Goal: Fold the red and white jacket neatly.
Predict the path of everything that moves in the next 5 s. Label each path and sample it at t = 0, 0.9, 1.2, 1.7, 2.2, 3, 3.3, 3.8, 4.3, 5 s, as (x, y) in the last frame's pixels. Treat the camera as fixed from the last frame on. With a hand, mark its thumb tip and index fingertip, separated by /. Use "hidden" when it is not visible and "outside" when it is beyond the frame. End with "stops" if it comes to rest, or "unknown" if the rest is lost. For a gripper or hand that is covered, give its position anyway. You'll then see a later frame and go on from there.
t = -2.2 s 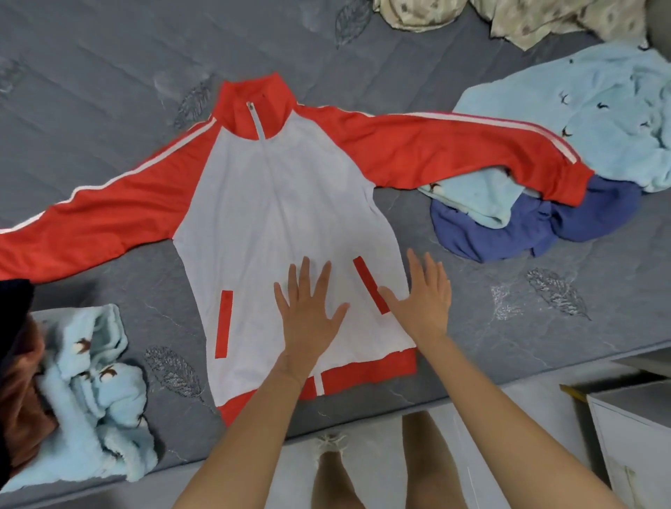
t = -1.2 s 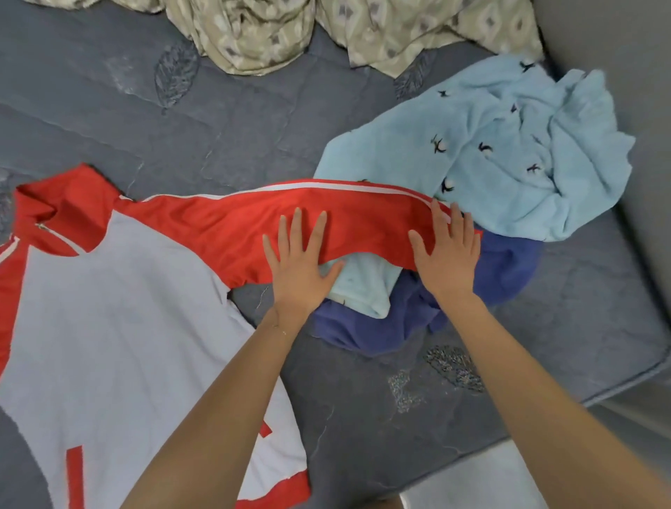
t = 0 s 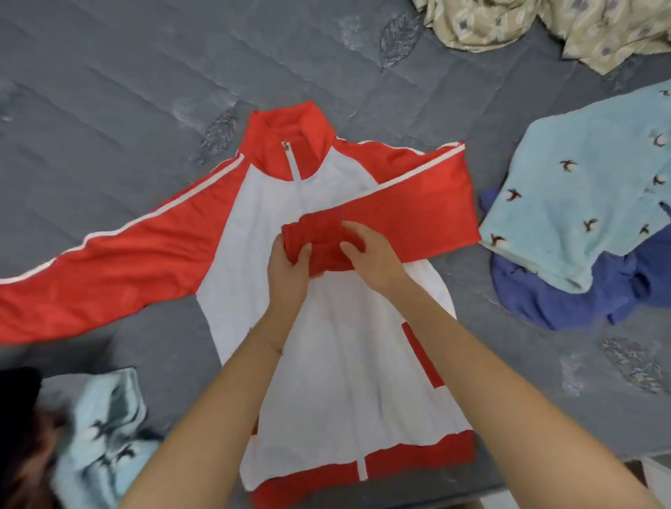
red and white jacket: (325, 299) (338, 284) (338, 284) (338, 284) (338, 284) (322, 278) (341, 278) (343, 275) (341, 277) (330, 293)
left hand: (306, 243)/(297, 232) (163, 262)/(130, 236) (112, 255)/(68, 224) (9, 254)/outside outside (79, 270)/(43, 220) (129, 273)/(131, 249) (123, 293)/(90, 276) (108, 297)/(94, 306) (264, 265)/(266, 245)
right hand: (343, 244)/(342, 224) (198, 255)/(206, 214) (141, 256)/(145, 207) (86, 275)/(92, 223) (67, 315)/(63, 260) (95, 248)/(92, 239) (157, 268)/(153, 262) (232, 280)/(228, 283) (237, 282)/(232, 275) (255, 222)/(261, 216)

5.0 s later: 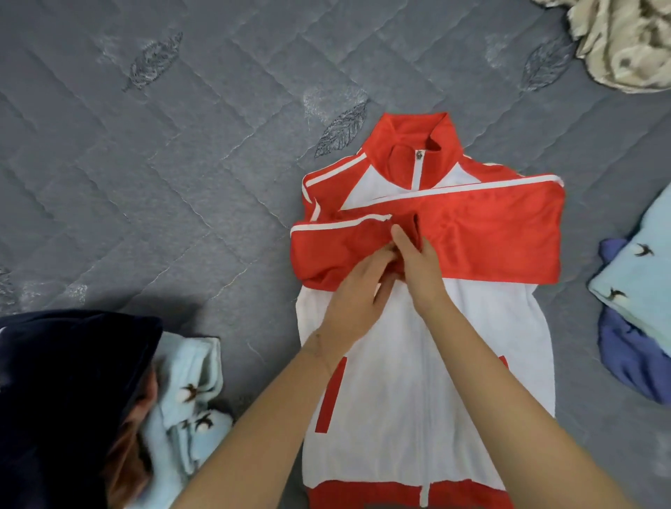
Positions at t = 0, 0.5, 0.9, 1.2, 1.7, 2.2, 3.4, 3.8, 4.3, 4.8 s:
red and white jacket: (425, 310) (423, 302) (420, 299) (415, 297) (415, 297) (415, 297) (442, 387) (464, 434) (462, 380) (456, 319)
left hand: (392, 273)/(395, 252) (430, 246)/(426, 220) (394, 250)/(378, 220) (404, 243)/(373, 218) (411, 267)/(392, 233) (378, 422)/(359, 390) outside outside (399, 421)/(405, 415) (372, 275)/(381, 266)
right hand: (392, 227)/(390, 222) (563, 203)/(555, 206) (544, 242)/(570, 213) (487, 249)/(498, 222) (465, 273)/(485, 237) (459, 406)/(475, 361) outside/(522, 505) outside (546, 421)/(547, 432) (561, 270)/(559, 270)

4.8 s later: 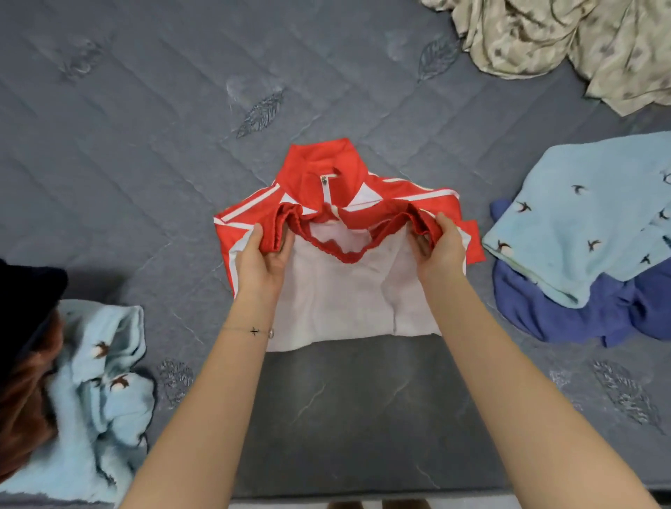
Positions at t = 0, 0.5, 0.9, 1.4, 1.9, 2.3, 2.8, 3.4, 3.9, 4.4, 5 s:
red and white jacket: (344, 262) (336, 230) (337, 232) (320, 221) (282, 228) (273, 232) (275, 235) (292, 252) (301, 269) (295, 277) (261, 364)
left hand: (266, 225)/(273, 216) (315, 212)/(304, 190) (359, 244)/(336, 202) (318, 217)/(323, 214) (271, 242)/(256, 238) (224, 262)/(200, 244) (254, 299)/(250, 282) (258, 301)/(227, 308) (246, 268)/(227, 257) (266, 308)/(238, 301) (190, 368)/(159, 365)
right hand: (428, 213)/(426, 212) (386, 189)/(407, 174) (408, 223)/(462, 202) (370, 197)/(368, 187) (272, 228)/(270, 210) (274, 258)/(272, 220) (292, 230)/(312, 186) (320, 261)/(338, 256) (322, 269)/(332, 282) (325, 272)/(370, 228) (302, 339)/(318, 316)

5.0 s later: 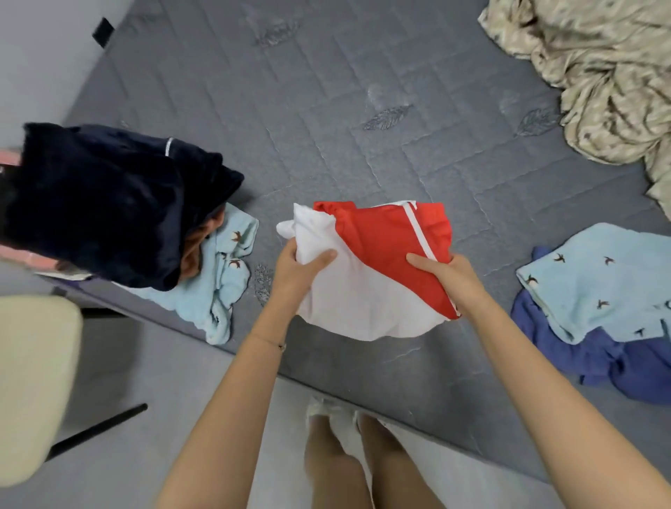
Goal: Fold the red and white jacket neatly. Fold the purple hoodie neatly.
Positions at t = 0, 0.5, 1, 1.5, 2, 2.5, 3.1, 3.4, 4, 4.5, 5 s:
red and white jacket: (372, 268) (245, 286) (17, 276) outside outside (20, 201) (19, 203) (16, 197) stops
left hand: (334, 254)/(320, 246) (136, 276)/(135, 276) outside outside outside outside outside outside outside (273, 411)/(303, 312) (566, 483)/(617, 399)
right hand: (405, 260)/(412, 255) (244, 279)/(267, 277) outside outside outside outside outside outside outside/(16, 150) (283, 452)/(385, 426) outside

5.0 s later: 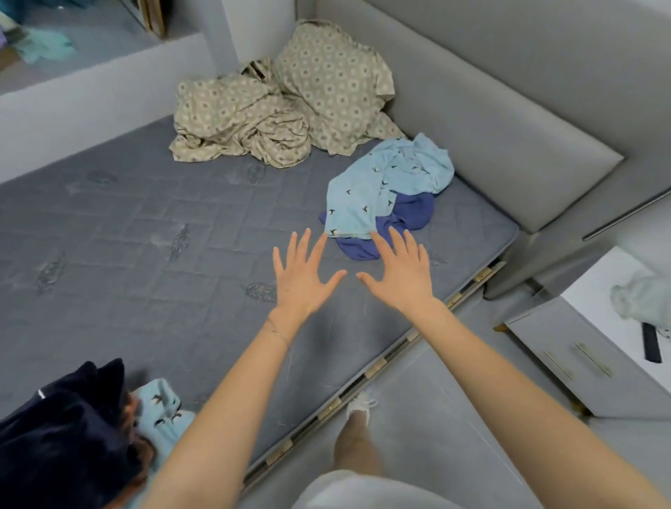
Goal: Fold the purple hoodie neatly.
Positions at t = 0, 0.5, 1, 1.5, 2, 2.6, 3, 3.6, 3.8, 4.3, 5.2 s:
purple top with embroidered flowers: (362, 247) (362, 247) (362, 247) (362, 247) (373, 246) (336, 210) (313, 228) (255, 226) (230, 242) (253, 304) (261, 324)
left hand: (342, 269)/(321, 232) (376, 200)/(361, 175) (390, 189)/(372, 175) (376, 237)/(349, 239) (355, 238)/(361, 243) (311, 198)/(319, 207) (262, 188)/(270, 202) (174, 196)/(186, 213) (178, 225)/(185, 241) (211, 281)/(212, 286) (227, 298)/(219, 289)
right hand: (359, 269)/(376, 228) (396, 200)/(411, 173) (411, 185)/(414, 165) (394, 227)/(391, 207) (381, 219)/(385, 222) (346, 181)/(352, 185) (319, 164)/(331, 171) (285, 158)/(296, 169) (254, 178)/(270, 190) (267, 248)/(272, 253) (288, 281)/(295, 274)

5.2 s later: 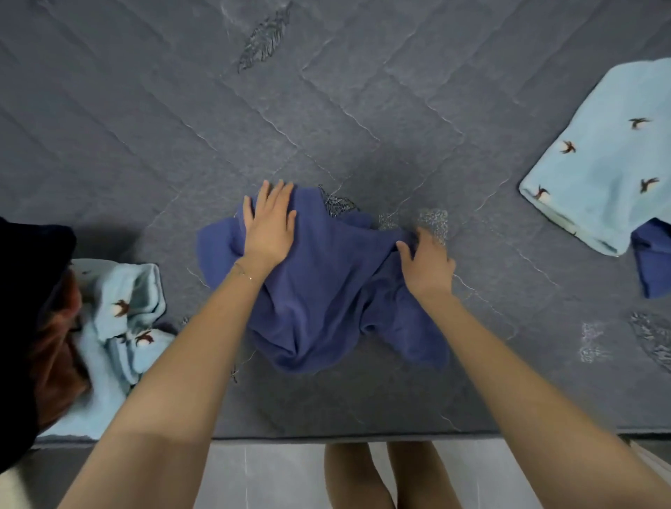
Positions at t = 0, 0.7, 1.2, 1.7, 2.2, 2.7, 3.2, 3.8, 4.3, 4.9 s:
purple top with embroidered flowers: (320, 283) (311, 280) (130, 235) hidden hidden hidden hidden hidden hidden hidden
left hand: (290, 208)/(286, 181) (233, 181)/(221, 180) outside unknown
right hand: (404, 240)/(421, 229) (410, 241)/(422, 250) outside/(650, 57) unknown

